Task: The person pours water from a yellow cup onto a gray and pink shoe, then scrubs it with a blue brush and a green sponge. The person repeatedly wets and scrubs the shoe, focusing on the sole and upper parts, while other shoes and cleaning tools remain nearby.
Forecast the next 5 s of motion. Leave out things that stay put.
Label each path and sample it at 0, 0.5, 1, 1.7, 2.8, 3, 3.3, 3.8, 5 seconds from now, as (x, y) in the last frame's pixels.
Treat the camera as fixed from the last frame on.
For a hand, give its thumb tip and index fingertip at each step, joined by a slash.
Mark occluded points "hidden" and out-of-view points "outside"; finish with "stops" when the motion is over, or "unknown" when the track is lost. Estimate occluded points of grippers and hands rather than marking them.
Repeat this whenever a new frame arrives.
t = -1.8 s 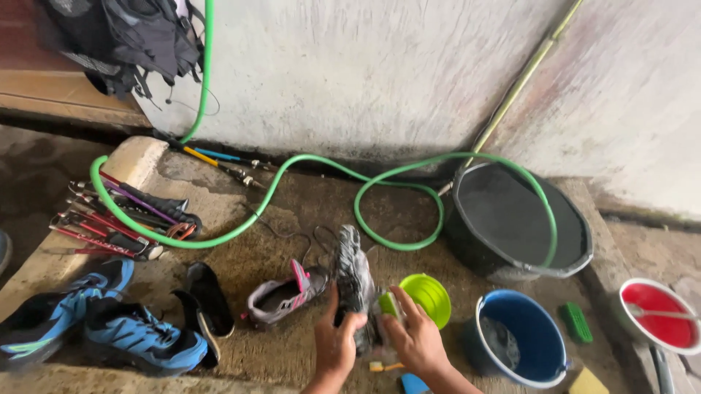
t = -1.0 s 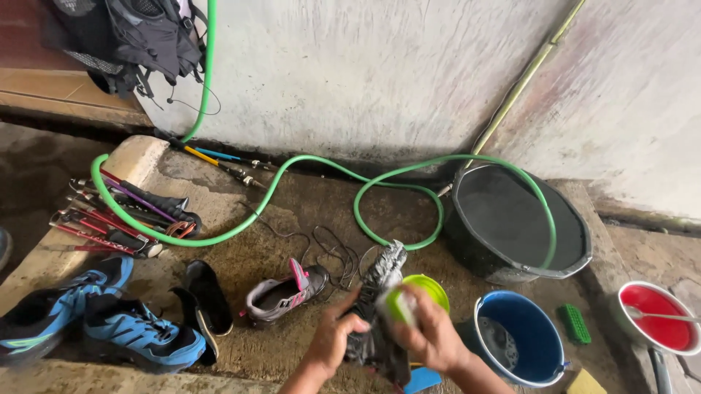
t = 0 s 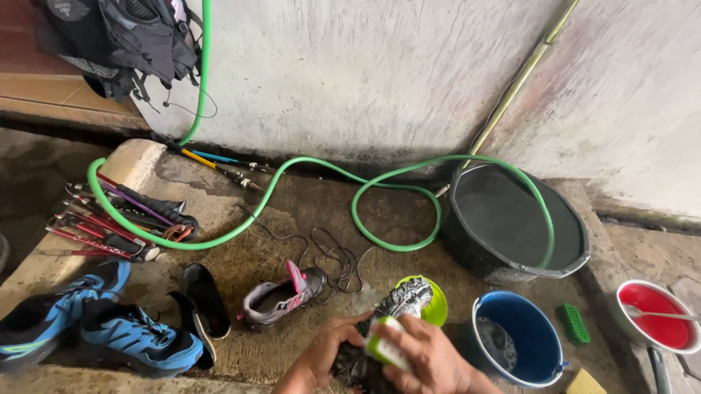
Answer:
gray and pink shoe: (378, 328) (388, 357) (396, 355) (354, 292) (364, 308) (365, 299) (365, 310) (371, 299) (390, 319)
green and white scrub brush: (388, 344) (411, 300) (423, 292) (373, 324) (409, 297) (383, 322) (405, 302) (404, 302) (424, 295)
left hand: (361, 341)/(379, 317) (370, 351)/(388, 328) (381, 365)/(396, 330) (356, 311)/(334, 289) (346, 306)/(356, 310) (343, 304)/(355, 311) (352, 307)/(348, 307) (366, 314)/(352, 281) (387, 351)/(383, 306)
right hand: (392, 366)/(379, 323) (404, 316)/(409, 283) (419, 294)/(429, 270) (371, 332)/(384, 297) (395, 310)/(408, 276) (373, 342)/(386, 302) (395, 317)/(401, 283) (399, 313)/(402, 283) (416, 293)/(422, 269)

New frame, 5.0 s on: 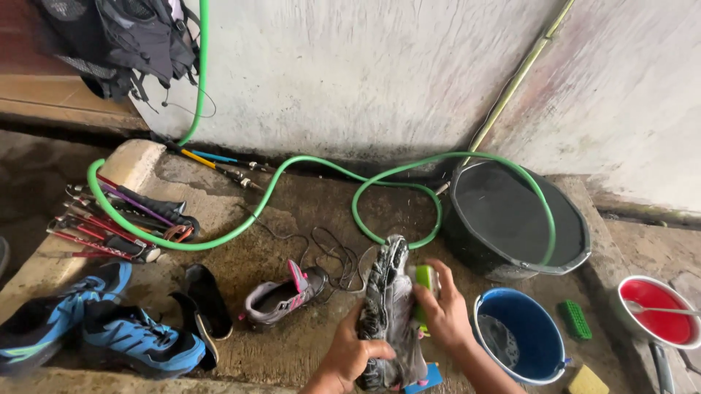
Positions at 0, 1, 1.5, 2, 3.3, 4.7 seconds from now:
gray and pink shoe: (391, 315) (371, 315) (371, 321) (372, 325) (377, 351) (374, 326)
green and white scrub brush: (425, 291) (413, 321) (400, 326) (382, 323) (380, 313) (400, 334)
left hand: (389, 347)/(384, 302) (367, 341)/(373, 301) (365, 347)/(377, 316) (378, 358)/(376, 322) (388, 336)/(391, 323) (391, 346)/(364, 300)
right hand: (417, 289)/(423, 265) (416, 326)/(415, 291) (401, 333)/(398, 299) (385, 322)/(391, 296) (380, 336)/(366, 313) (393, 331)/(393, 308)

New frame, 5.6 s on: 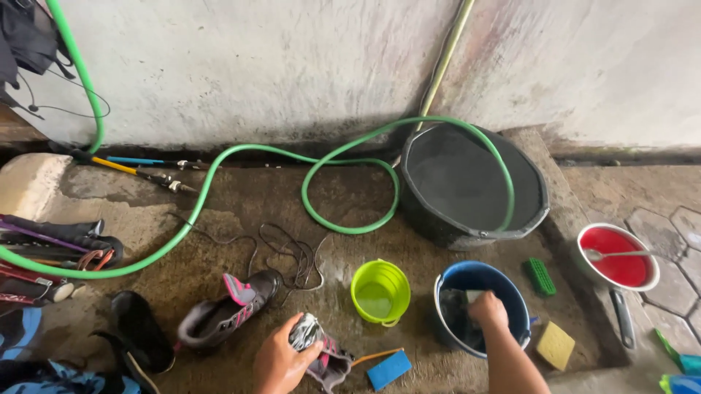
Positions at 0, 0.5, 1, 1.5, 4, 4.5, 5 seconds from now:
gray and pink shoe: (321, 352) (308, 348) (285, 363) (289, 371) hidden (298, 378) (316, 361)
green and white scrub brush: (473, 301) (466, 279) (294, 337) (311, 327) (322, 331) (357, 343) (475, 314)
left hand: (319, 341)/(300, 313) (300, 336)/(280, 308) (267, 372)/(264, 335) (268, 378)/(265, 338) unknown
right hand: (470, 304)/(483, 297) (448, 272)/(459, 271) (297, 346)/(294, 314) (314, 332)/(314, 305) (316, 293)/(317, 280) (364, 356)/(373, 324) (475, 316)/(487, 313)

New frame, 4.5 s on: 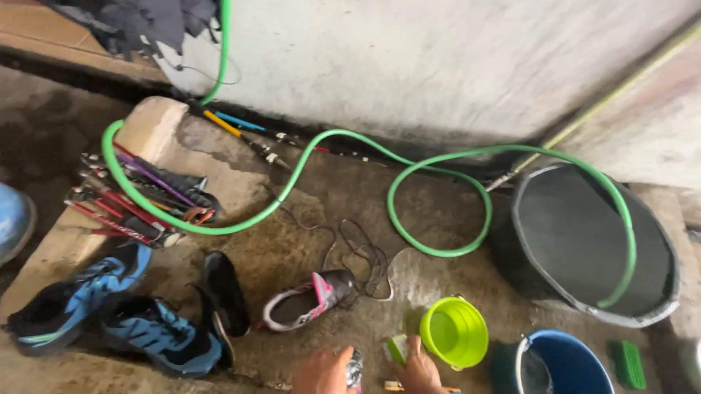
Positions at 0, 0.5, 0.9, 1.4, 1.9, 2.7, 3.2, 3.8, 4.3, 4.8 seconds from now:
gray and pink shoe: (353, 372) (366, 359) (373, 356) (400, 384) (411, 372) (386, 349) (396, 356) (412, 359) (380, 385) (380, 387)
green and white scrub brush: (399, 350) (511, 354) (525, 342) (436, 363) outside (414, 380) (444, 340) (391, 393) outside outside
left hand: (354, 384)/(353, 347) (363, 363)/(353, 326) (363, 347)/(359, 311) (382, 384)/(387, 340) (397, 393)/(385, 341) (375, 368)/(362, 329) (375, 374)/(362, 331) (371, 346)/(361, 342) (377, 355)/(373, 356) (374, 352)/(376, 373)
right hand: (398, 361)/(413, 335) (508, 355)/(520, 355) (513, 329)/(519, 323) (420, 367)/(423, 334) outside/(394, 358) (404, 376)/(405, 348) (431, 346)/(428, 319) (388, 392)/(385, 365) outside/(389, 386) outside/(395, 393)

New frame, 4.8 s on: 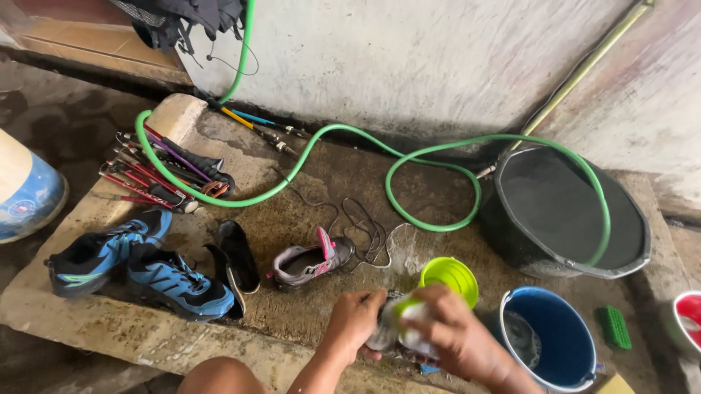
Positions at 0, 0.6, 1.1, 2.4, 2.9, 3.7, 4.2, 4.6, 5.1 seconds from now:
gray and pink shoe: (389, 326) (395, 321) (387, 314) (421, 291) (416, 308) (414, 296) (412, 298) (408, 297) (420, 309)
green and white scrub brush: (413, 323) (393, 342) (415, 314) (419, 319) (445, 297) (434, 294) (447, 276) (430, 294) (455, 279)
left hand: (383, 291)/(385, 313) (382, 297)/(388, 314) (373, 299)/(366, 293) (413, 348)/(392, 294) (408, 358)/(401, 296) (395, 345)/(395, 305) (398, 351)/(399, 295) (396, 340)/(397, 293) (407, 356)/(401, 298)
right hand: (413, 329)/(405, 317) (390, 358)/(388, 335) (406, 333)/(411, 301) (424, 332)/(423, 304) (438, 316)/(450, 283) (423, 313)/(437, 280) (441, 307)/(448, 269) (430, 309)/(437, 282) (442, 303)/(450, 266)

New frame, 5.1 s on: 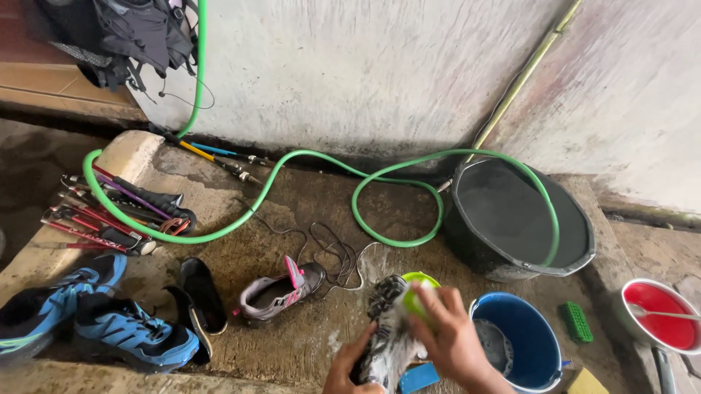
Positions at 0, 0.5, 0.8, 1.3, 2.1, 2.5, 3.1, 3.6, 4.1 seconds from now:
gray and pink shoe: (390, 334) (401, 340) (381, 335) (382, 328) (370, 322) (373, 323) (384, 315) (369, 323) (326, 321)
green and white scrub brush: (419, 300) (425, 293) (401, 325) (419, 300) (399, 321) (402, 315) (419, 313) (392, 338) (384, 378)
left hand: (380, 385)/(371, 325) (386, 377)/(379, 328) (374, 381)/(368, 323) (374, 384)/(363, 319) (368, 373)/(355, 317) (369, 375)/(359, 318) (372, 350)/(369, 318) (377, 350)/(367, 344) (348, 336)/(315, 328)
right hand: (409, 326)/(413, 287) (417, 306)/(425, 273) (394, 339)/(398, 301) (412, 313)/(420, 283) (391, 333)/(401, 301) (395, 327)/(406, 297) (409, 310)/(418, 286) (384, 348)/(388, 306) (371, 375)/(390, 367)

